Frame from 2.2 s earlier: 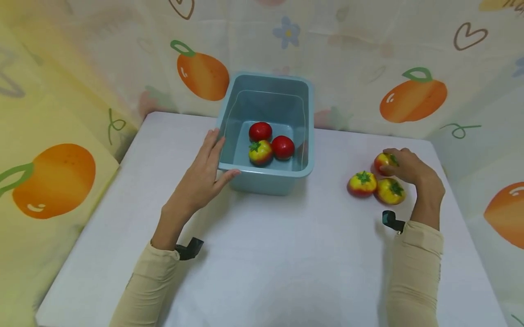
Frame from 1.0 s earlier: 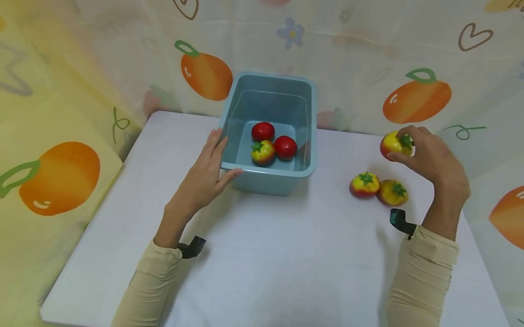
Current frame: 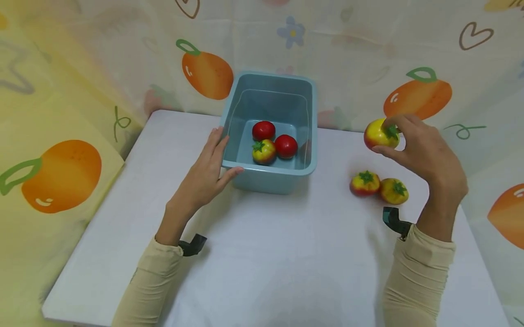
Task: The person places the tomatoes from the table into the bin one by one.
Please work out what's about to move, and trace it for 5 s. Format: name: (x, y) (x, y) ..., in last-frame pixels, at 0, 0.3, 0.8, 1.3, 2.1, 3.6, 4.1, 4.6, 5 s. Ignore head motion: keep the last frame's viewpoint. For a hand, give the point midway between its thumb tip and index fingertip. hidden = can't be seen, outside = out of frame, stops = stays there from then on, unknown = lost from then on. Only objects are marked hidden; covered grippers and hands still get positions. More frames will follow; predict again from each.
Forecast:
yellow-red tomato with green stem: (381, 135) (370, 132) (350, 128) (307, 129) (282, 166) stops
right hand: (373, 142) (360, 133) (340, 131) (300, 135) (314, 134) (350, 171) (352, 181) stops

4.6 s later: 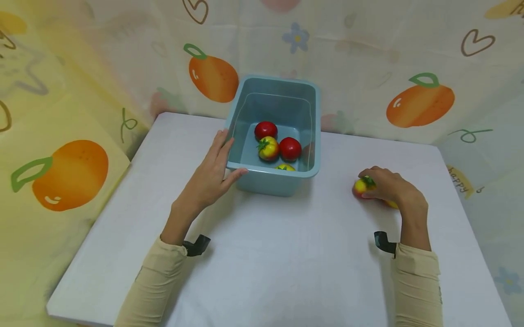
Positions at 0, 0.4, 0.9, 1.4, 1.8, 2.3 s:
yellow-red tomato with green stem: (365, 187) (363, 186) (362, 172) (352, 152) (315, 135) (272, 134)
right hand: (355, 188) (353, 184) (350, 172) (341, 152) (305, 138) (265, 136)

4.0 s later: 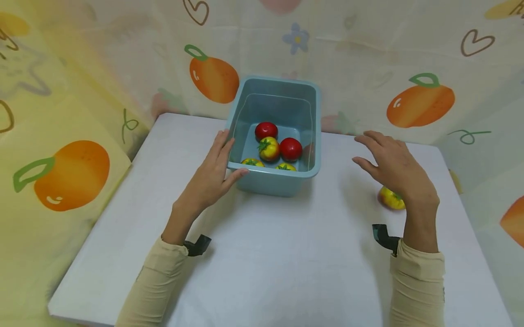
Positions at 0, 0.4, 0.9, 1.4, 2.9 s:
yellow-red tomato with green stem: (392, 198) (392, 198) (392, 198) (391, 195) (359, 146)
right hand: (349, 151) (373, 169) (384, 188) (381, 195) (343, 145)

